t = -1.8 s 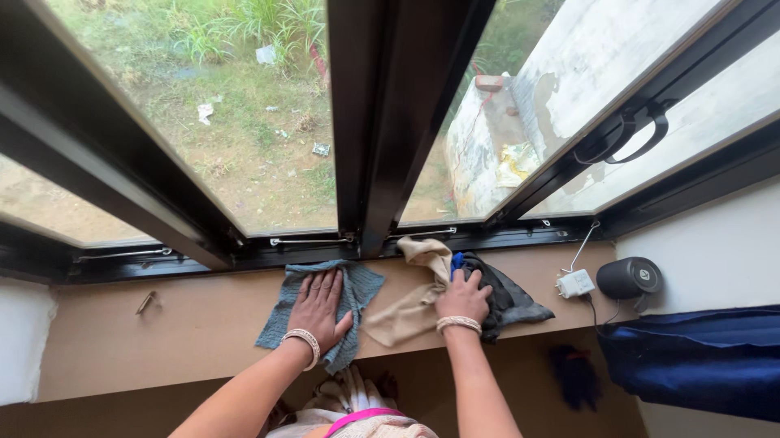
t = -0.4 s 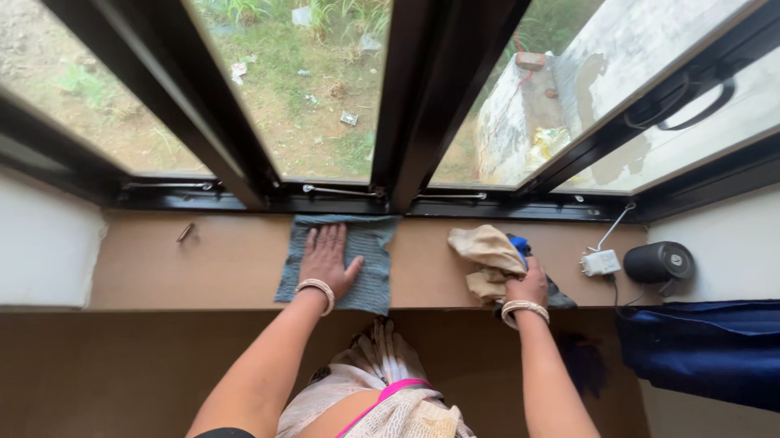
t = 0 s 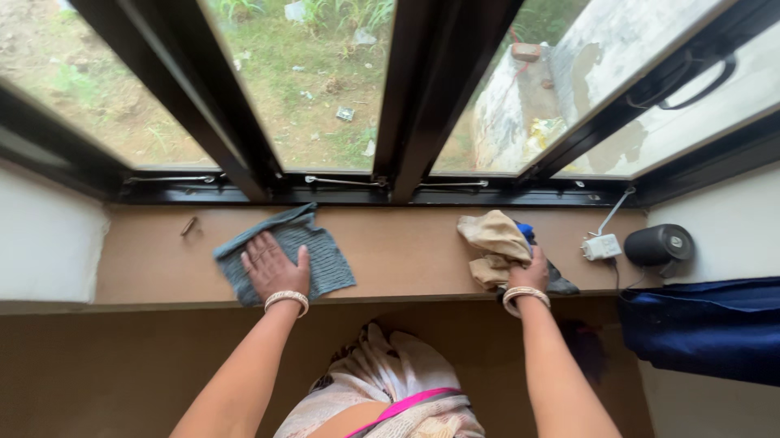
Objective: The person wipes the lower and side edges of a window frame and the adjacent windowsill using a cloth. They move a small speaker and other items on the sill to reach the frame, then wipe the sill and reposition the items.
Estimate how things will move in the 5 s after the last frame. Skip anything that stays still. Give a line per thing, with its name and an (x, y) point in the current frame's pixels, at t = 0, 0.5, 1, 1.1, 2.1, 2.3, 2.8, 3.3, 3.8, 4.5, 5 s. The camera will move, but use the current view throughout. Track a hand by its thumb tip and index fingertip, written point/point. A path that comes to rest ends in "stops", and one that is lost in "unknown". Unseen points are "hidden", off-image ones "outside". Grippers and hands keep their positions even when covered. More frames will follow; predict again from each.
gray-blue wiping cloth: (288, 257) (412, 258) (454, 269) (456, 269) (483, 270) (463, 264) (456, 263) (469, 261) stops
bundle of beige, blue and black cloths: (507, 253) (545, 250) (559, 250) (554, 250) (393, 221) stops
white charger plug: (601, 247) (601, 247) (601, 247) (601, 247) (601, 247) (601, 247) (568, 260) (562, 266) (556, 271) stops
metal window stay hook: (614, 211) (614, 211) (614, 211) (614, 211) (614, 211) (614, 211) (614, 211) (613, 200) (628, 194) (613, 185) (599, 192)
left hand: (302, 247)/(261, 230) (439, 264)/(409, 236) (498, 269)/(476, 232) (501, 270)/(479, 233) (498, 305)/(497, 265) (486, 293)/(483, 253) (478, 276)/(477, 234) (489, 271)/(490, 234) stops
right hand: (516, 260)/(524, 249) (515, 262)/(526, 245) (515, 259)/(521, 246) (526, 250)/(526, 236) (430, 238)/(440, 216) (528, 243)/(534, 246) (545, 269)/(574, 262) (542, 232)/(541, 218) (550, 217)/(550, 212) (552, 197)/(553, 195) (548, 203)/(547, 198)

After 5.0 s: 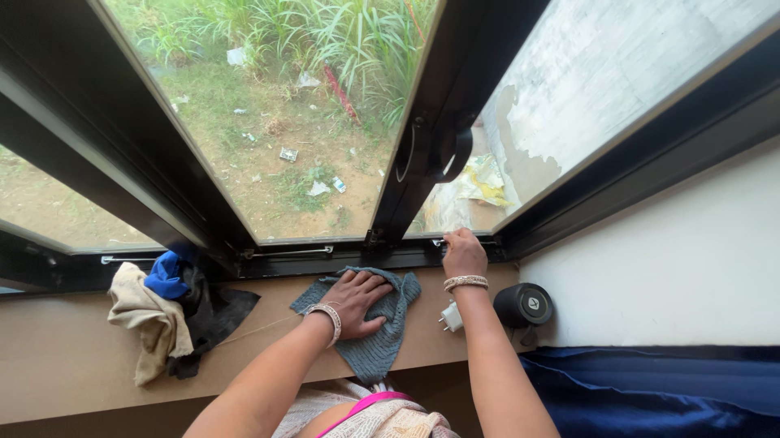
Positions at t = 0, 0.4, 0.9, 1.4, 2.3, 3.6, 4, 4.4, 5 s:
gray-blue wiping cloth: (363, 318) (361, 316) (361, 315) (358, 306) (422, 314) (440, 317) (423, 311) (468, 297) (396, 315)
black cylindrical speaker: (523, 305) (523, 305) (523, 305) (523, 305) (547, 312) (609, 380) (612, 382) (624, 372) (521, 323)
white charger plug: (452, 316) (452, 313) (452, 308) (451, 304) (524, 290) (553, 381) (561, 388) (566, 387) (501, 323)
left hand: (382, 321)/(388, 283) (381, 320)/(386, 282) (381, 316)/(385, 278) (381, 309)/(386, 273) (449, 320)/(442, 277) (459, 364)/(472, 326) (452, 325)/(448, 277) (492, 321)/(495, 283) (422, 328)/(413, 278)
right hand: (446, 241)/(445, 236) (443, 254)/(444, 232) (444, 264)/(448, 232) (443, 312)/(457, 289) (486, 310)/(521, 278) (518, 368)/(564, 343) (525, 374)/(569, 350) (530, 373)/(580, 350) (470, 326)/(503, 291)

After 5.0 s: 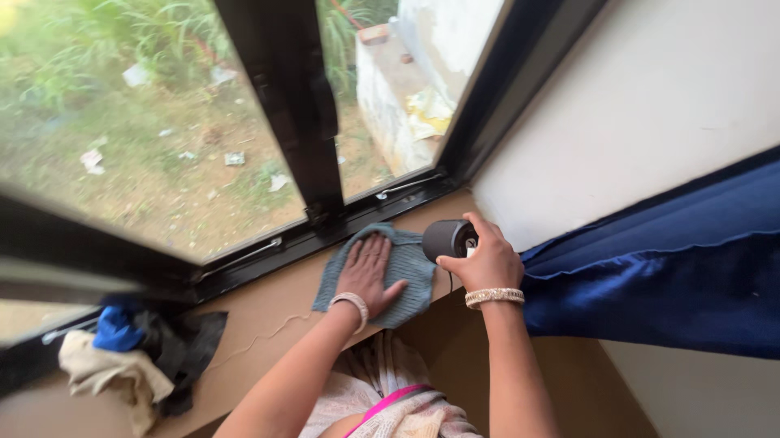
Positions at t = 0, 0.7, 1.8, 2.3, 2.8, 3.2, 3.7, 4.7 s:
gray-blue wiping cloth: (378, 275) (304, 296) (460, 224) (386, 250) (280, 301) (254, 308) (349, 272) (423, 237)
black cylindrical speaker: (450, 241) (440, 225) (506, 254) (437, 242) (377, 260) (399, 253) (428, 245) (466, 246)
white charger plug: (470, 251) (460, 233) (529, 270) (459, 250) (398, 261) (417, 254) (446, 250) (488, 255)
left hand: (405, 279)/(384, 235) (331, 290)/(292, 266) (492, 225)/(473, 193) (411, 248)/(378, 220) (291, 294)/(249, 278) (277, 291)/(231, 292) (380, 261)/(345, 238) (451, 271)/(453, 246)
right hand: (442, 262)/(467, 219) (430, 246)/(458, 200) (498, 273)/(529, 233) (432, 265)/(452, 216) (376, 285)/(385, 231) (394, 275)/(407, 226) (423, 266)/(440, 219) (459, 266)/(483, 219)

